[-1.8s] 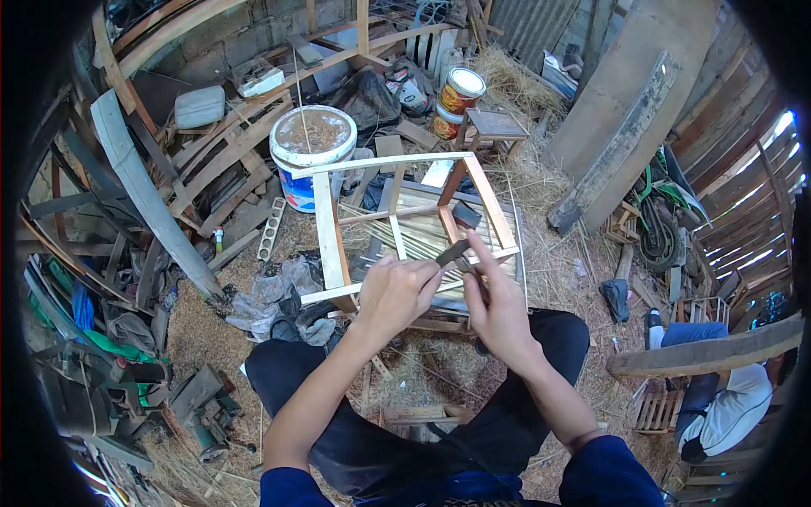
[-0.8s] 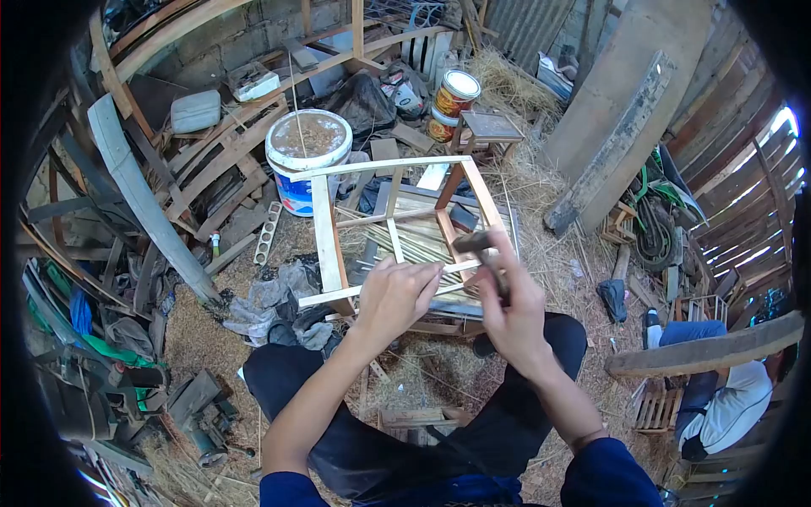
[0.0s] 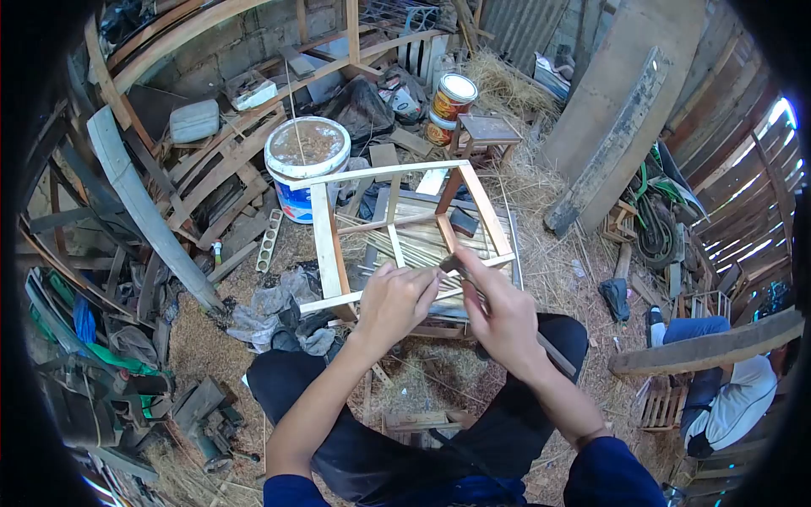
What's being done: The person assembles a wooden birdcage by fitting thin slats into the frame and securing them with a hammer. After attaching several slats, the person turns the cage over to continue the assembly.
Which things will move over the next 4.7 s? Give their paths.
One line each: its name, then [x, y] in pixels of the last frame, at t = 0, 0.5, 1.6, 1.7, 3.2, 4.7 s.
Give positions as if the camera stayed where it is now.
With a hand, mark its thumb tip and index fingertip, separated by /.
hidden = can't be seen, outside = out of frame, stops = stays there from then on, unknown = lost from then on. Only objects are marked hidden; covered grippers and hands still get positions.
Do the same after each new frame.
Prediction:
hammer with wooden handle: [466, 275] [499, 257] [498, 262] [462, 274] [483, 260] [489, 270]
left hand: [435, 283]/[437, 273] [432, 284]/[428, 266] [438, 284]/[427, 277] [441, 285]/[430, 278] [442, 285]/[423, 285] [438, 288]/[425, 283]
right hand: [471, 287]/[466, 250] [496, 270]/[503, 225] [473, 281]/[481, 236] [468, 288]/[466, 247] [479, 277]/[482, 230] [469, 289]/[476, 245]

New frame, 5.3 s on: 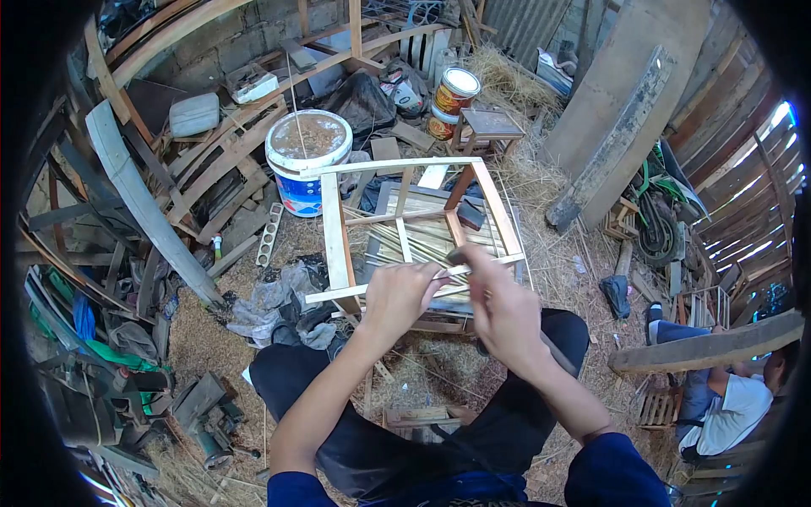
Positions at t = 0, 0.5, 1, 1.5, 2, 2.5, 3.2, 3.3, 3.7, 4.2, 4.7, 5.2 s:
hammer with wooden handle: [474, 269] [499, 268] [485, 270] [462, 277] [471, 269] [499, 271] [469, 272] [496, 267] [476, 270] [512, 268] [485, 264] [468, 270]
right hand: [475, 286]/[465, 251] [483, 281]/[497, 238] [479, 283]/[479, 245] [471, 299]/[459, 258] [475, 293]/[465, 251] [478, 283]/[499, 236] [479, 282]/[481, 265] [482, 279]/[486, 260] [476, 281]/[478, 265] [491, 276]/[496, 262] [477, 277]/[481, 256] [472, 280]/[474, 265]

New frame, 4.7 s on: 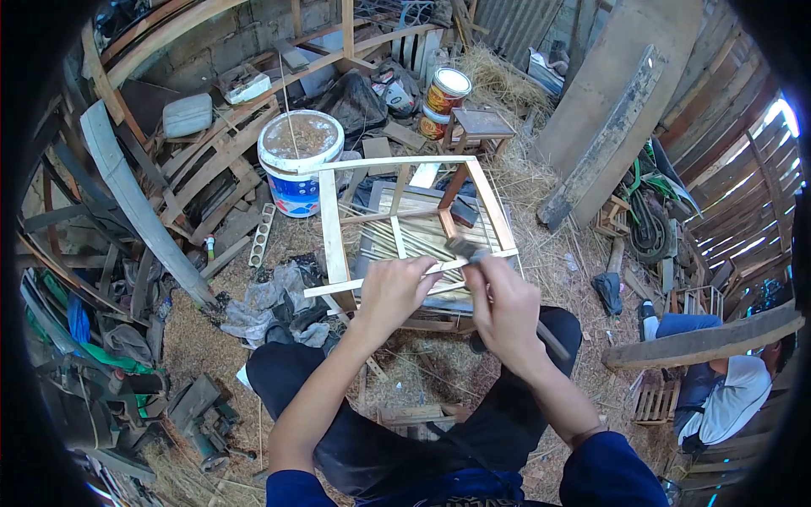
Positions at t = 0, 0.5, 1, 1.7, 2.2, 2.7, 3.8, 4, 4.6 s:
hammer with wooden handle: [476, 260] [460, 266] [480, 263] [463, 264] [482, 268] [495, 262] [462, 270] [480, 267] [471, 267]
right hand: [468, 272]/[472, 252] [463, 276]/[466, 261] [462, 276]/[468, 258] [466, 274]/[467, 257] [462, 279]/[469, 259] [478, 271]/[486, 243] [471, 277]/[474, 260] [474, 274]/[471, 254] [468, 274]/[472, 271]

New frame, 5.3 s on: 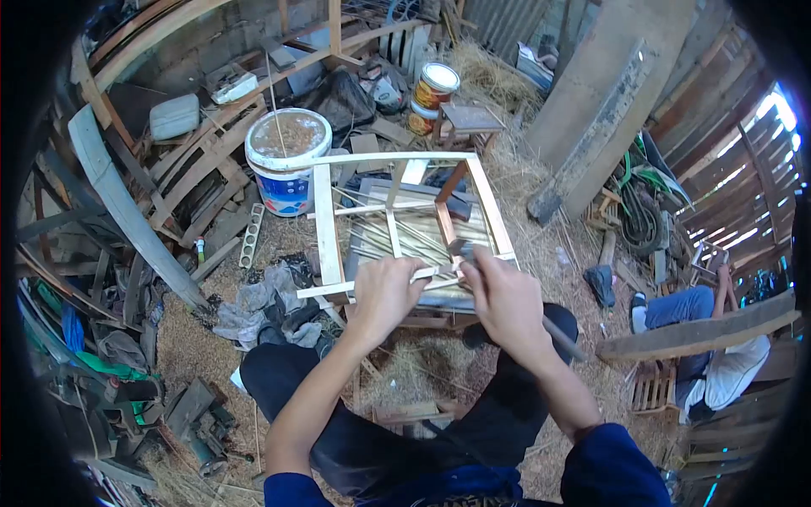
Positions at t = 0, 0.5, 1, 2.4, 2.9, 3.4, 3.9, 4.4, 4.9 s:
hammer with wooden handle: [469, 259] [501, 250] [471, 237] [422, 309] [440, 281] [421, 305] [490, 290] [468, 293] [480, 304]
wooden birdcage frame: [402, 226] [403, 221] [416, 215] [408, 222] [407, 223] [408, 221] [408, 221] [413, 221] [408, 227]
left hand: [427, 279]/[424, 267] [436, 272]/[428, 259] [431, 262]/[428, 255] [402, 273]/[399, 260] [404, 271]/[397, 259] [407, 272]/[396, 267] [417, 276]/[403, 260] [439, 270]/[432, 259] [441, 281]/[433, 272]
right hand: [468, 269]/[474, 253] [485, 253]/[489, 233] [468, 248]/[474, 222] [422, 318]/[417, 296] [437, 302]/[433, 278] [430, 311]/[422, 292] [476, 290]/[505, 254] [465, 314]/[477, 277] [475, 324]/[485, 292]

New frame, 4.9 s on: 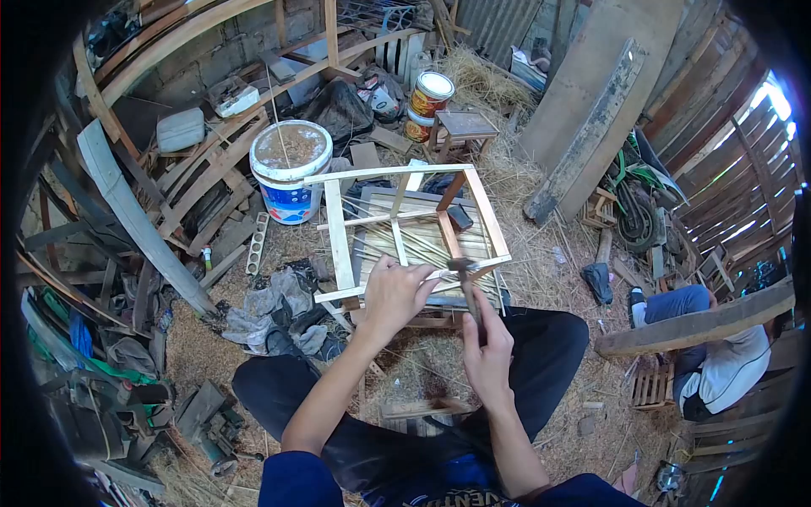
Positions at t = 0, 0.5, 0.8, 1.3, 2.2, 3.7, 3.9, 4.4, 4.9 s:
hammer with wooden handle: [471, 299] [468, 294] [477, 285] [471, 283] [433, 299] [439, 300] [415, 310] [421, 312] [430, 305]
left hand: [437, 280]/[430, 272] [435, 280]/[429, 271] [439, 282]/[431, 274] [439, 284]/[432, 274] [409, 287]/[405, 271] [395, 284]/[389, 276] [395, 285]/[390, 277] [391, 288]/[389, 276] [396, 283]/[391, 275]
right hand: [467, 318]/[476, 289] [467, 318]/[472, 288] [473, 310]/[483, 278] [470, 311]/[476, 276] [440, 328]/[441, 296] [434, 335]/[436, 308] [434, 337]/[435, 311] [435, 340]/[433, 315] [442, 335]/[444, 310]

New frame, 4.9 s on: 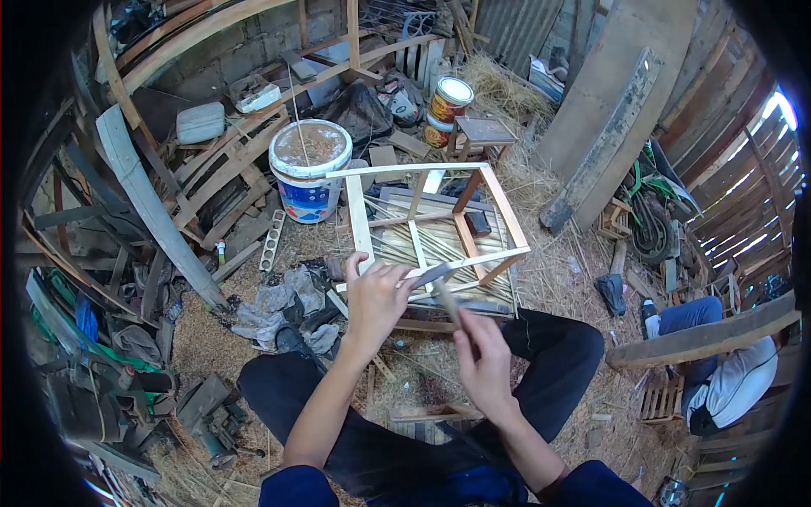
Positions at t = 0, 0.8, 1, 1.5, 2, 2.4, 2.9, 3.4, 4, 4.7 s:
hammer with wooden handle: [449, 302] [500, 299] [508, 294] [517, 291] [495, 291] [505, 286] [540, 275] [555, 292] [492, 292] [569, 273]
left hand: [414, 280]/[409, 271] [430, 289]/[420, 266] [453, 280]/[441, 258] [463, 281]/[457, 272] [461, 283]/[455, 276] [458, 278]/[453, 271] [458, 283]/[454, 275] stops
right hand: [459, 333]/[462, 308] [495, 327]/[499, 307] [505, 316]/[510, 296] [511, 314]/[523, 281] [499, 321]/[504, 286] [507, 312]/[514, 275] [529, 298]/[547, 259] [529, 304]/[547, 265] [501, 321]/[502, 285] [550, 296]/[566, 256]

